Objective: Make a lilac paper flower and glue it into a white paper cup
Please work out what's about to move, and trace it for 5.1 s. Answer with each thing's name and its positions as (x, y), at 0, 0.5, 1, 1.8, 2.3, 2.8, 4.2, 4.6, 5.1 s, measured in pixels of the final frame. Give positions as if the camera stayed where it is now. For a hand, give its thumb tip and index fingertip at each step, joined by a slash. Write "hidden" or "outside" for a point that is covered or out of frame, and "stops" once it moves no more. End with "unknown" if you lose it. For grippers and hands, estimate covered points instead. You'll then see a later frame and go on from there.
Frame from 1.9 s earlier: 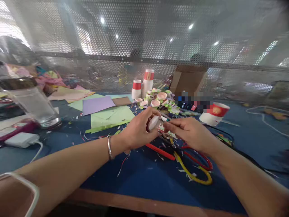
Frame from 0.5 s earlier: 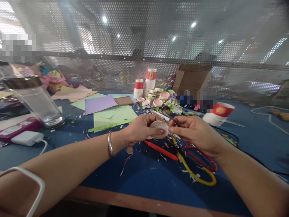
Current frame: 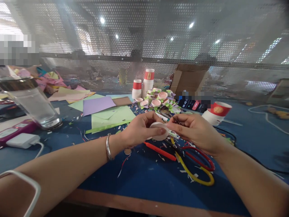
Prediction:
large white paper cup base: (159, 131) (156, 123) (157, 123) (158, 123) (158, 125) stops
left hand: (169, 133)/(160, 126) (166, 121)/(155, 119) (169, 127)/(157, 122) (166, 127)/(158, 124) (166, 127)/(159, 125) (165, 126)/(158, 124) (163, 121)/(157, 121) (162, 118)/(158, 121) (162, 119)/(155, 124)
right hand: (166, 125)/(169, 130) (164, 124)/(173, 132) (164, 126)/(172, 135) (165, 128)/(175, 137) (165, 129)/(176, 137) (164, 127)/(177, 136) (168, 120)/(182, 130) (168, 118)/(182, 131) (165, 120)/(177, 132)

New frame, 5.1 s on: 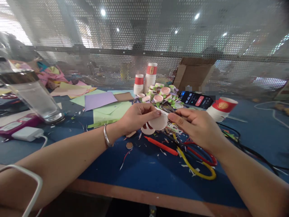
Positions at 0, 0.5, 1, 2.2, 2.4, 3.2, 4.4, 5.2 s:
large white paper cup base: (158, 121) (147, 112) (147, 116) (146, 154) stops
small white paper cup base: (148, 130) (148, 130) (148, 130) (147, 129) (149, 125) (140, 114) stops
small dark scissors: (177, 115) (163, 133) (167, 135) (166, 133) (167, 134) hidden (168, 138) (168, 138)
lilac paper sheet: (99, 100) (99, 100) (99, 100) (99, 100) (99, 100) (99, 100) (88, 95) (125, 75)
left hand: (164, 113)/(157, 119) (145, 105)/(140, 114) (146, 109)/(137, 117) (145, 123)/(143, 122) (144, 118)/(144, 119) (136, 111)/(137, 111) (116, 95)/(117, 93) (111, 85)/(122, 84)
right hand: (167, 114)/(179, 128) (155, 140)/(169, 143) (157, 141)/(170, 144) (162, 137)/(168, 137) (163, 136)/(169, 135) (152, 163)/(155, 165) (173, 114)/(175, 119) (187, 122)/(186, 125)

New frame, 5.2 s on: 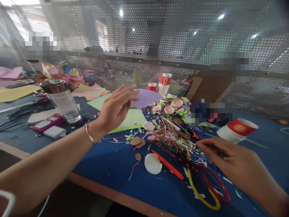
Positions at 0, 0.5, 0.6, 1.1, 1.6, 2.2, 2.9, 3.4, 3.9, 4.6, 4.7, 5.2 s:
lilac paper sheet: (144, 98) (165, 187) (162, 192) (158, 184) (159, 182) (168, 215) (178, 182) (191, 162) (167, 183) (164, 179) (164, 178) (164, 176)
left hand: (129, 101)/(139, 101) (138, 196)/(143, 190) (139, 197)/(142, 195) (115, 188)/(139, 189) (131, 209)/(144, 208) (121, 193)/(133, 198) (137, 178)/(135, 153) (158, 192)/(142, 147) (135, 182)/(142, 152) (137, 207)/(146, 204) (136, 206)/(144, 208) (135, 201)/(141, 205)
right hand: (199, 146)/(197, 146) (208, 215)/(204, 192) outside/(204, 206) outside outside outside/(202, 214) (216, 214)/(208, 208) (190, 207)/(187, 201) outside outside outside outside

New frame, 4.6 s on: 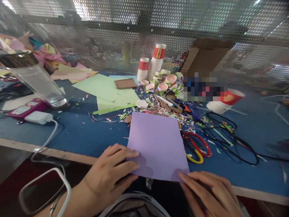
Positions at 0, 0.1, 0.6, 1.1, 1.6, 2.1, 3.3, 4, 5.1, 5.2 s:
left hand: (133, 170)/(141, 167) (132, 170)/(139, 170) (131, 167)/(136, 168) (120, 164)/(128, 166) (143, 187)/(153, 188) (153, 179)/(162, 178) (133, 166)/(140, 169) (139, 156)/(135, 165) (158, 177)/(159, 182) (161, 174)/(160, 180)
right hand: (187, 182)/(180, 174) (188, 183)/(180, 176) (190, 183)/(181, 177) (188, 181)/(183, 178) (179, 175)/(174, 171) (185, 179)/(177, 175) (190, 179)/(183, 174) (187, 169)/(187, 173) (182, 179)/(177, 176) (181, 179)/(176, 177)

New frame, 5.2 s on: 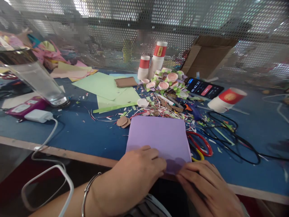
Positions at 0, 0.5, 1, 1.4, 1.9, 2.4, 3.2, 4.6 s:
left hand: (162, 173)/(160, 179) (160, 167)/(153, 169) (141, 161)/(134, 169) (140, 160)/(132, 168) (139, 161)/(125, 165) (139, 162)/(122, 163) (133, 170)/(155, 171) (148, 183)/(168, 168)
right hand: (182, 178)/(177, 176) (180, 169)/(183, 176) (178, 169)/(183, 175) (180, 170)/(186, 178) (182, 169)/(188, 178) (181, 168)/(188, 177) (190, 175)/(181, 169) (179, 182)/(176, 173)

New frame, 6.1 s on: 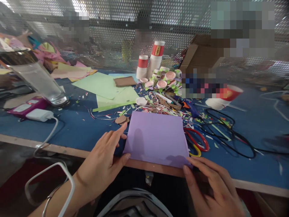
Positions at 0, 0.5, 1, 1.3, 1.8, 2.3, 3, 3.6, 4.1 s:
small dark scissors: hidden hidden (179, 131) (179, 131) (178, 128) (165, 120) (152, 107) (159, 100) (161, 97)
lilac paper sheet: (157, 139) (157, 141) (112, 55) (115, 51) (128, 63) (124, 65) (126, 70) stops
left hand: (125, 150)/(127, 125) (136, 158)/(138, 136) (135, 97)/(127, 100) (142, 70)/(134, 73) (145, 83)/(139, 89) (140, 77)/(136, 87) (145, 80)/(143, 89) (152, 86)/(150, 92) (156, 89)/(153, 95)
right hand: (188, 167)/(189, 159) (189, 165)/(188, 156) (193, 142)/(191, 134) (187, 139)/(184, 129) (181, 131)/(173, 122) (168, 122)/(167, 122) (152, 101)/(150, 119) (163, 89)/(154, 111) (163, 89)/(159, 112)

